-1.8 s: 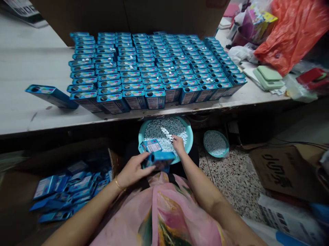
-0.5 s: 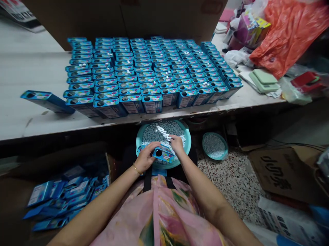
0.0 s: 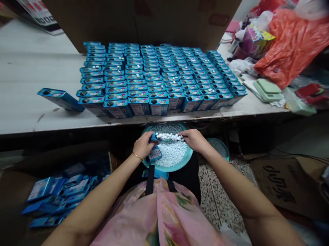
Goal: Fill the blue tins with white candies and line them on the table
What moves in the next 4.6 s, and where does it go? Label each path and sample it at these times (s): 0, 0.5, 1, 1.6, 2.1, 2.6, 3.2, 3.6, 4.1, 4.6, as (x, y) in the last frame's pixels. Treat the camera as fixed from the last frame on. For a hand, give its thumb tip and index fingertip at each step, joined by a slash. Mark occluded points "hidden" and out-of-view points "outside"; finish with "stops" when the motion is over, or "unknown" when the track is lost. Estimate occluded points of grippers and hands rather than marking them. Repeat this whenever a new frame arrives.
metal scoop: (170, 137) (171, 137) (166, 141) (167, 136) (170, 134) (167, 142) (163, 138) (170, 134) (165, 141) (162, 138)
blue candy tin: (154, 138) (155, 139) (143, 136) (151, 136) (154, 137) (142, 134) (150, 138) (153, 136) (142, 134) (149, 138)
left hand: (157, 143)/(156, 133) (156, 143)/(154, 134) (144, 138)/(140, 134) (151, 141)/(150, 132) (152, 140)/(150, 133) (144, 137)/(140, 132) (153, 141)/(152, 133) (150, 140)/(148, 133) (143, 138)/(138, 132) (150, 141)/(150, 133)
right hand: (186, 138)/(178, 138) (183, 136)/(180, 139) (167, 144)/(164, 144) (180, 137)/(174, 137) (182, 135)/(178, 137) (168, 144)/(164, 142) (176, 137)/(171, 138) (181, 134)/(178, 136) (166, 143)/(163, 142) (175, 138)/(170, 139)

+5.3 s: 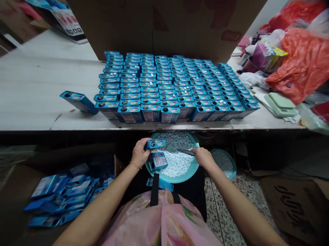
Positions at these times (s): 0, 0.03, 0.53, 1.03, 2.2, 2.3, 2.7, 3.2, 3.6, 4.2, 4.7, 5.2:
metal scoop: (187, 152) (186, 152) (173, 149) (170, 146) (185, 160) (185, 159) (183, 156) (168, 151) (179, 146) (179, 146) (173, 157) (177, 149)
blue candy tin: (156, 144) (156, 144) (149, 143) (158, 146) (80, 113) (80, 108) stops
blue candy tin: (159, 161) (159, 161) (159, 161) (159, 161) (159, 161) (159, 161) (159, 160) (148, 151) (158, 146) (163, 147) (148, 145) (152, 145)
left hand: (153, 147)/(153, 140) (152, 147)/(152, 140) (148, 147)/(145, 139) (159, 149)/(160, 141) (79, 117)/(72, 113) unknown
right hand: (197, 153)/(192, 153) (195, 154)/(190, 154) (181, 152)/(177, 150) (184, 147)/(181, 150) (196, 163)/(189, 160) (196, 162)/(189, 160) (192, 158)/(189, 159) (175, 153)/(170, 151) (191, 149)/(185, 149) (189, 148)/(187, 150) (178, 157)/(174, 156) (187, 153)/(181, 150)

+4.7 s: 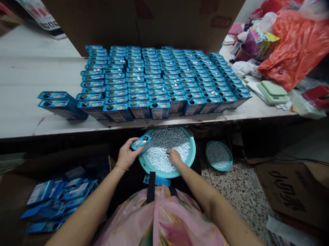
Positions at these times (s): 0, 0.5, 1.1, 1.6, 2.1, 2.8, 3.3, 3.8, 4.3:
metal scoop: (168, 153) (170, 145) (170, 142) (160, 149) (165, 145) (177, 150) (164, 149) (165, 146) (171, 145)
blue candy tin: (141, 143) (145, 143) (153, 143) (141, 144) (150, 145) (146, 144) (138, 143) (152, 148) (156, 147)
left hand: (143, 146)/(140, 139) (146, 148)/(143, 140) (152, 149)/(151, 140) (143, 148)/(140, 141) (151, 151)/(151, 141) (146, 149)/(144, 141) (141, 148)/(138, 141) (153, 153)/(153, 143) (154, 153)/(154, 143)
right hand: (173, 153)/(169, 152) (181, 148)/(174, 146) (183, 142)/(181, 144) (168, 152)/(163, 150) (181, 146)/(176, 147) (185, 150)/(181, 150) (174, 152)/(169, 150) (180, 145)/(176, 147) (183, 145)/(179, 146)

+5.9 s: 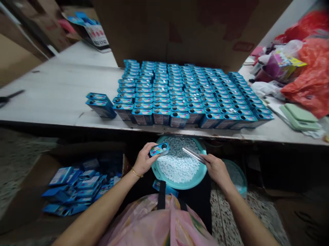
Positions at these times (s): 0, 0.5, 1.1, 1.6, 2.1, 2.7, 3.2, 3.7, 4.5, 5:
metal scoop: (194, 155) (192, 163) (193, 165) (191, 168) (179, 163) (185, 154) (181, 154) (175, 159) (180, 154) (187, 155)
blue candy tin: (159, 150) (86, 121) (103, 108) stops
blue candy tin: (167, 189) (167, 189) (167, 189) (164, 186) (147, 153) (162, 152) (170, 154) (152, 151) (167, 153) (155, 150)
left hand: (158, 154)/(158, 145) (89, 120)/(79, 117) (129, 135)/(124, 125) (153, 184)/(160, 178) (146, 158)/(143, 150) (163, 156)/(162, 147) (171, 160)/(172, 152) (156, 155)/(152, 147) (169, 159)/(169, 150) (158, 154)/(155, 146)
right hand: (206, 160)/(199, 156) (201, 167)/(196, 164) (203, 171)/(197, 166) (201, 173)/(195, 168) (183, 162)/(179, 161) (195, 158)/(189, 157) (189, 155)/(188, 157) (180, 161)/(177, 160) (192, 155)/(188, 157) (195, 159)/(192, 159)

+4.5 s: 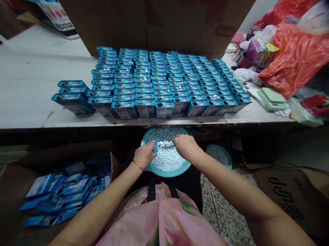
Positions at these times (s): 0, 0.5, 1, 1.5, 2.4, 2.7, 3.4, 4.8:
metal scoop: (167, 144) (175, 145) (165, 147) (163, 144) (161, 147) (165, 144) (164, 143) (174, 154)
blue candy tin: (155, 146) (142, 143) (139, 143) (154, 146) (139, 146) (149, 146) (152, 149) hidden
left hand: (157, 151)/(157, 142) (145, 148)/(141, 140) (142, 148)/(139, 140) (155, 151)/(155, 141) (141, 150)/(139, 142) (151, 151)/(150, 141) (151, 154)/(155, 143) unknown
right hand: (178, 143)/(175, 146) (183, 147)/(180, 149) (175, 150)/(170, 148) (174, 144)/(173, 145) (172, 151)/(169, 149) (178, 146)/(172, 146) (171, 142)/(171, 144) (183, 155)/(178, 154)

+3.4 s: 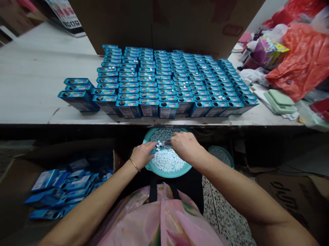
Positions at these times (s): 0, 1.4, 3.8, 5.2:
metal scoop: (167, 143) (176, 154) (172, 152) (166, 146)
blue candy tin: (155, 148) hidden (83, 89) (83, 89)
blue candy tin: hidden hidden (84, 170) (149, 168)
blue candy tin: hidden hidden (73, 158) (143, 142)
right hand: (175, 142)/(174, 144) (185, 155)/(180, 154) (175, 155)/(176, 154) (173, 148)/(170, 147)

